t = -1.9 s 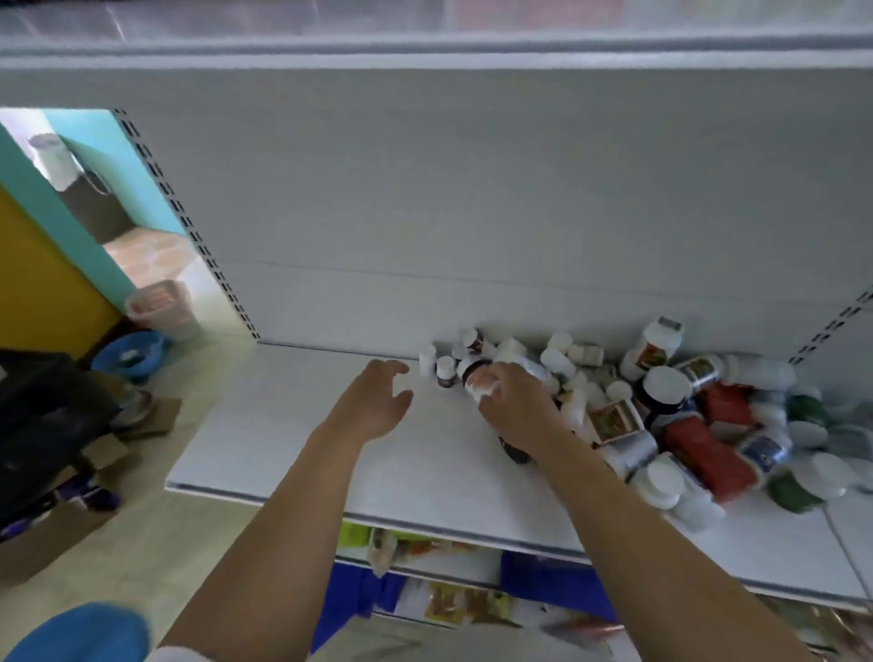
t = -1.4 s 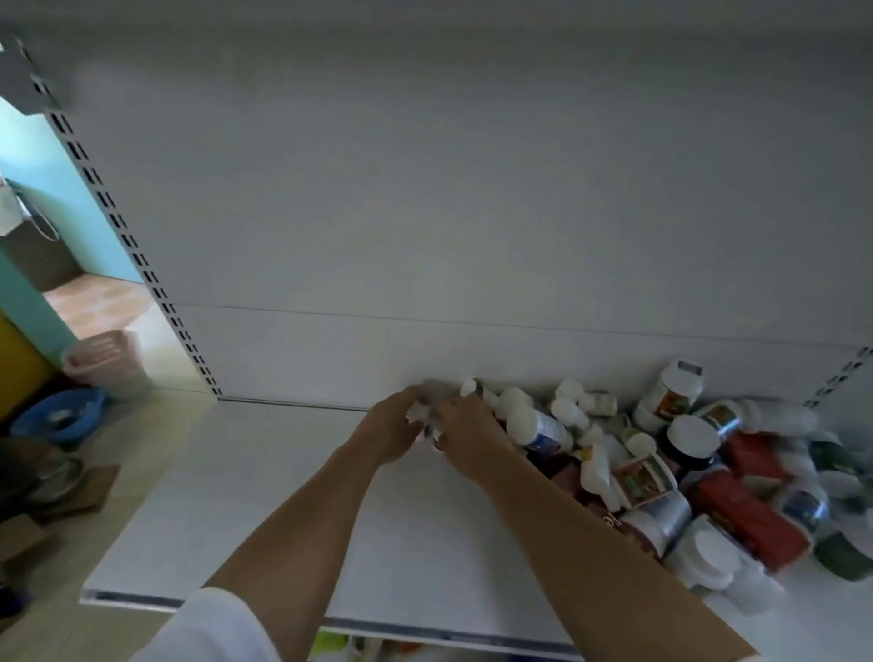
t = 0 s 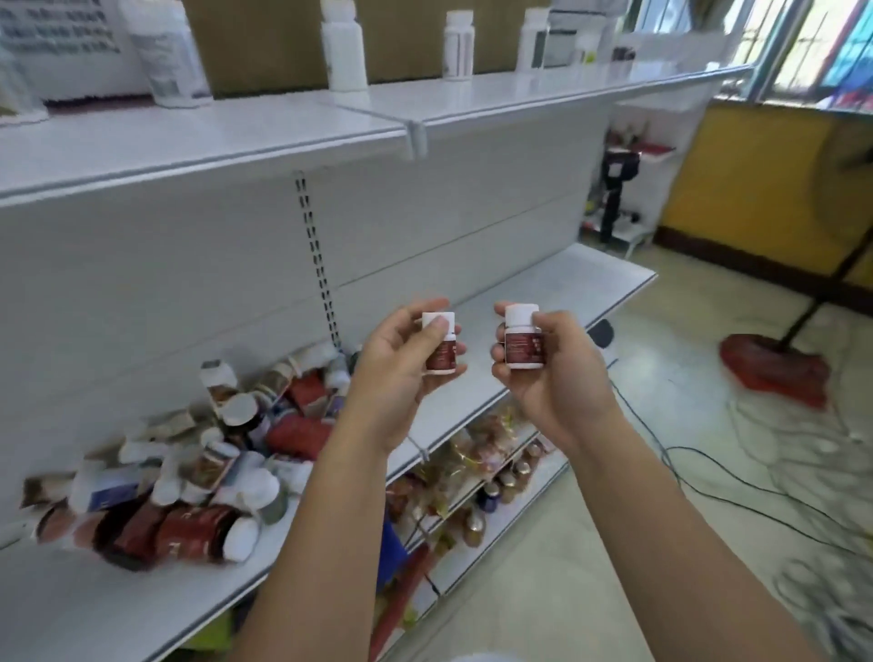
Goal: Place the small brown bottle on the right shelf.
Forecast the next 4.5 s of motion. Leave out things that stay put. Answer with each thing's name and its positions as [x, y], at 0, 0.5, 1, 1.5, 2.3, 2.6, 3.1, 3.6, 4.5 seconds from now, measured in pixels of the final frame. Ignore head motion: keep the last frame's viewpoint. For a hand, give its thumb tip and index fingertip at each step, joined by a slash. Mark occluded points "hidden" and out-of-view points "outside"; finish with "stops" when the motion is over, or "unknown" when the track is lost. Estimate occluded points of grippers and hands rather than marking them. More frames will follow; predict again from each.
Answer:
small brown bottle with white cap: [439, 344] [683, 245] [745, 145] [766, 46] [642, 48] stops
small brown bottle with white cap: [524, 337] [758, 250] [808, 143] [794, 40] [656, 46] stops
left hand: [443, 325]/[452, 308] [692, 228]/[703, 217] [753, 130]/[758, 123] [775, 32]/[777, 25] [644, 50]/[638, 44] [645, 49]/[643, 44] [635, 55]/[627, 62] [638, 58]/[628, 66] [708, 187]/[686, 183]
right hand: [524, 318]/[492, 311] [758, 238]/[733, 228] [812, 131]/[789, 129] [785, 32]/[771, 32] [650, 48]/[644, 34] [646, 50]/[642, 35] [645, 52]/[643, 38] [656, 53]/[648, 55] [732, 145]/[715, 138]

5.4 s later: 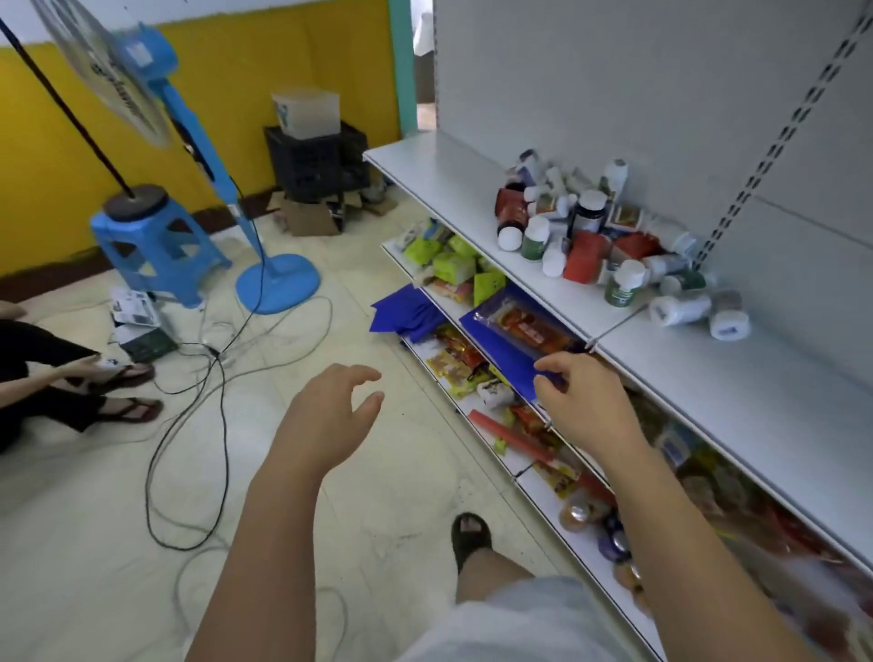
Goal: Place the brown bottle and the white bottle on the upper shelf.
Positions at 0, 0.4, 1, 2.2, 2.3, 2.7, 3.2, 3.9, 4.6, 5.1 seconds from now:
brown bottle with pink and white label: hidden hidden [478, 138] [516, 192] [514, 186] [471, 136] [428, 92] outside outside outside
white bottle with blue label: hidden [531, 174] [531, 174] [533, 175] [532, 176] [510, 154] [451, 107] outside outside outside
left hand: [378, 391]/[379, 372] [357, 244]/[359, 237] [393, 147]/[401, 146] [527, 189]/[526, 200] [525, 181]/[522, 196] [488, 129]/[482, 148] [446, 95]/[453, 104] outside outside outside
right hand: [536, 377]/[531, 363] [456, 225]/[455, 224] [463, 171]/[472, 175] [537, 156]/[550, 184] [540, 155]/[553, 185] [517, 145]/[522, 150] [444, 110]/[463, 108] outside outside outside

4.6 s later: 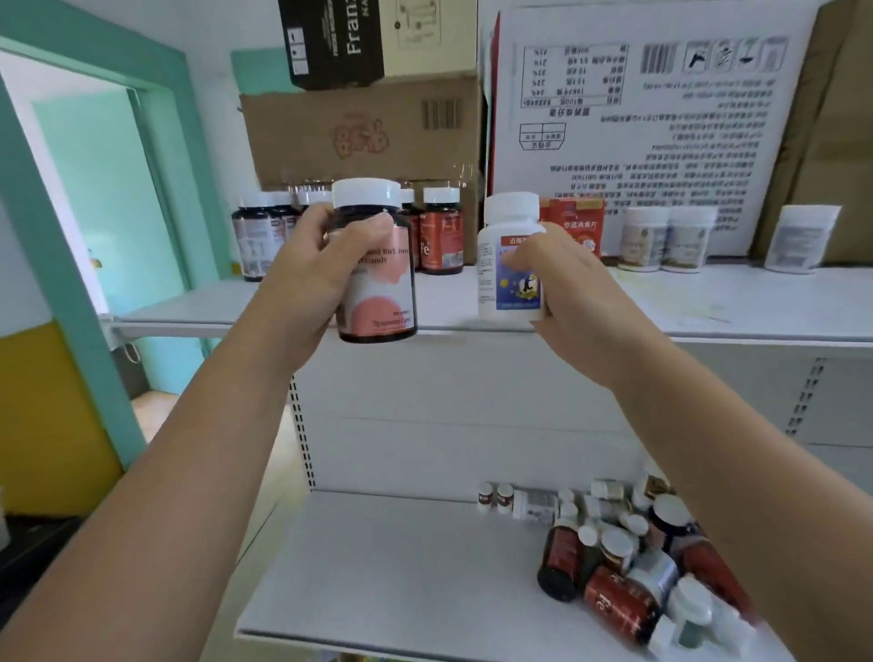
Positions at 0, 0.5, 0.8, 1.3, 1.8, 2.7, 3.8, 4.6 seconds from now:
brown bottle with pink and white label: [372, 262] [315, 250] [311, 240] [307, 239] [308, 251] stops
white bottle with blue label: [511, 259] [404, 269] [402, 265] [406, 264] [546, 265] outside outside outside
left hand: [388, 223]/[379, 217] [327, 230]/[312, 197] [321, 228]/[317, 203] [318, 229]/[310, 170] [509, 308]/[520, 289] outside/[826, 283] outside outside
right hand: [502, 262]/[485, 244] [379, 264]/[399, 244] [377, 263]/[398, 234] [383, 263]/[401, 236] [523, 270]/[535, 233] outside outside outside

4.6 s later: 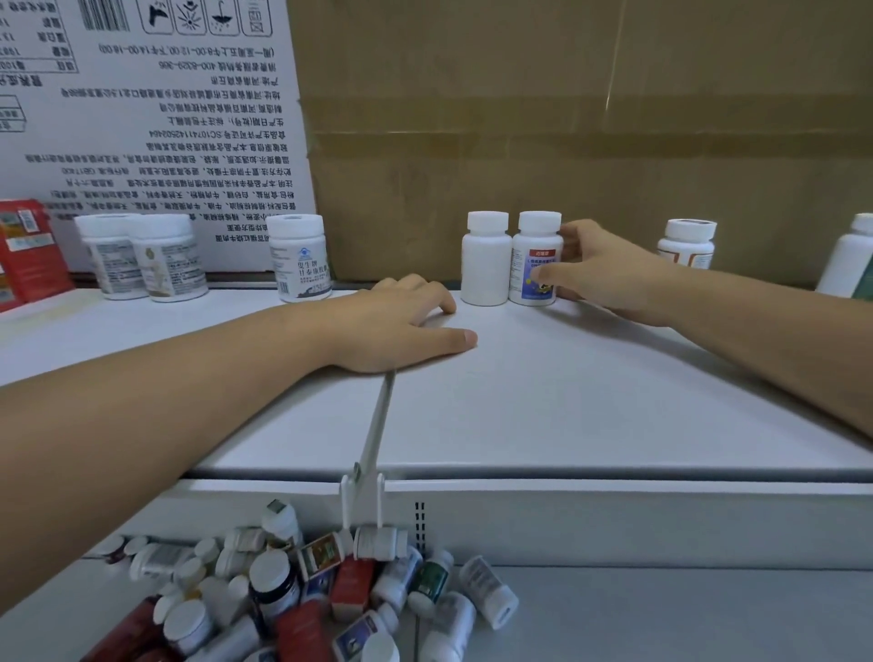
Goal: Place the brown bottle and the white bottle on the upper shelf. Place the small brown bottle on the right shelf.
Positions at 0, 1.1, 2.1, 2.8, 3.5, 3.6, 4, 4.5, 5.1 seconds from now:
small brown bottle with white cap: [112, 549] [112, 549] [112, 549] [57, 580] outside outside outside hidden outside
small brown bottle with white cap: [136, 547] [136, 547] [136, 547] [108, 552] outside outside outside hidden hidden
left hand: [475, 334]/[459, 316] outside [47, 590]/[58, 558] [67, 584]/[49, 580] outside outside outside unknown
right hand: [532, 277]/[547, 240] outside [98, 574]/[120, 543] [86, 554]/[107, 549] outside outside outside unknown

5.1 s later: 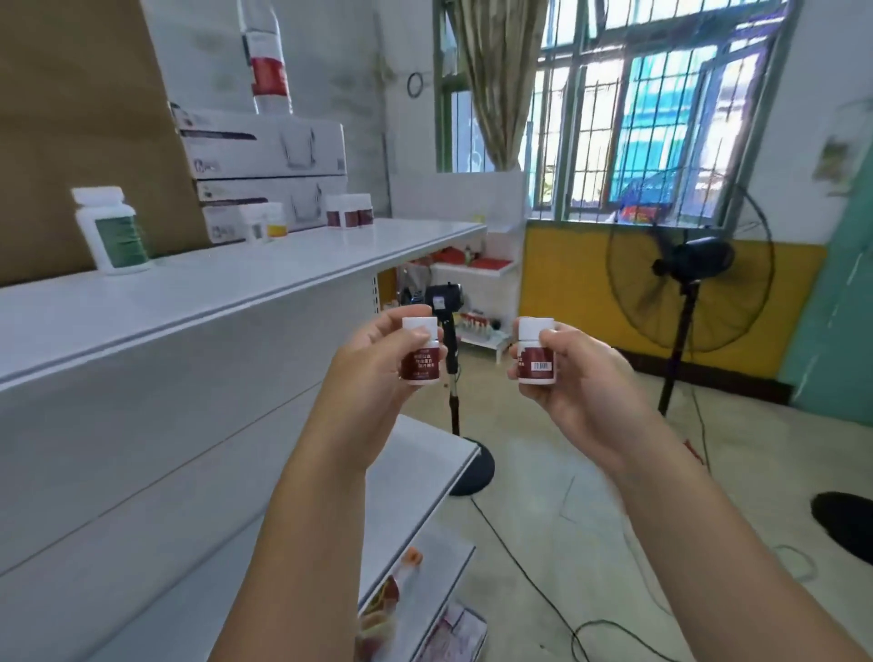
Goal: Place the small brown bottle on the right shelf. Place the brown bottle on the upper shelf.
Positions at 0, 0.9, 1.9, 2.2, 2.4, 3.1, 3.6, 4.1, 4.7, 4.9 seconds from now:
small brown bottle with white cap: [420, 351] [391, 197] [357, 217] [358, 216] [357, 215] [357, 215] hidden hidden hidden hidden
small brown bottle with white cap: [536, 351] [405, 199] [363, 218] [360, 219] [356, 218] [356, 218] hidden hidden hidden hidden
left hand: [423, 335]/[436, 314] [404, 183]/[400, 178] [371, 220]/[357, 219] [365, 220]/[361, 224] [361, 217]/[354, 222] [198, 481]/[117, 483] unknown
right hand: [539, 333]/[516, 325] [414, 188]/[409, 191] [383, 216]/[380, 206] [382, 215]/[378, 206] [393, 214]/[383, 203] [351, 331]/[303, 311] unknown

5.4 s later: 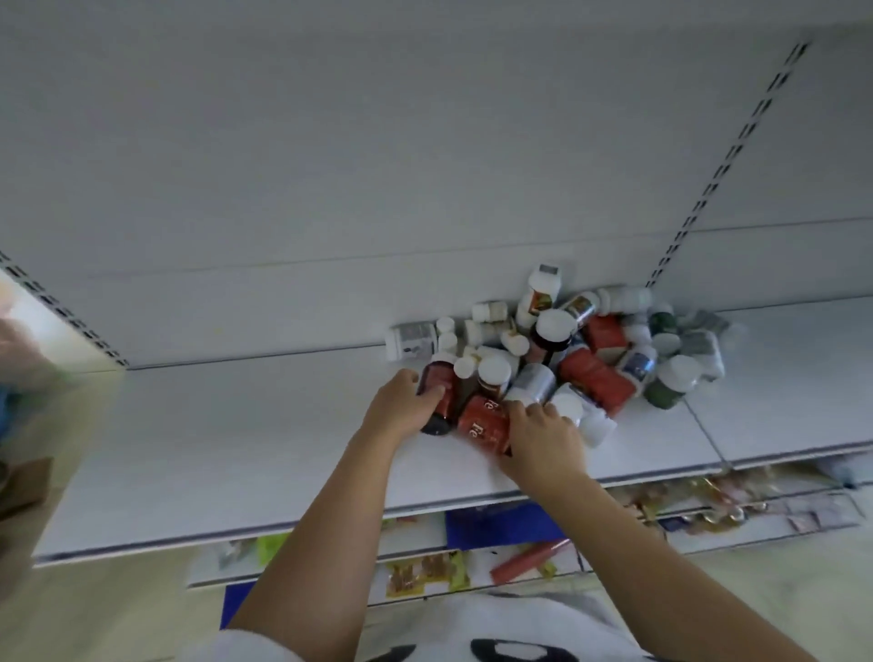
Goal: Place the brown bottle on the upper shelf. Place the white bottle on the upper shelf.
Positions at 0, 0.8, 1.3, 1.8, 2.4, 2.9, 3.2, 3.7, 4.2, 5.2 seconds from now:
brown bottle with red Fe label: [438, 393] [320, 366] outside hidden outside outside outside outside outside hidden
brown bottle with red Fe label: [488, 424] [438, 370] [144, 398] hidden outside outside outside outside outside hidden
white jar with gold label: [494, 375] [494, 375] [494, 375] [494, 375] [494, 375] [494, 375] [494, 375] [494, 375] [494, 375] [502, 357]
left hand: [441, 387]/[420, 384] [311, 360]/[317, 357] outside unknown
right hand: [506, 448]/[515, 414] [463, 333]/[440, 331] outside/[47, 280] unknown

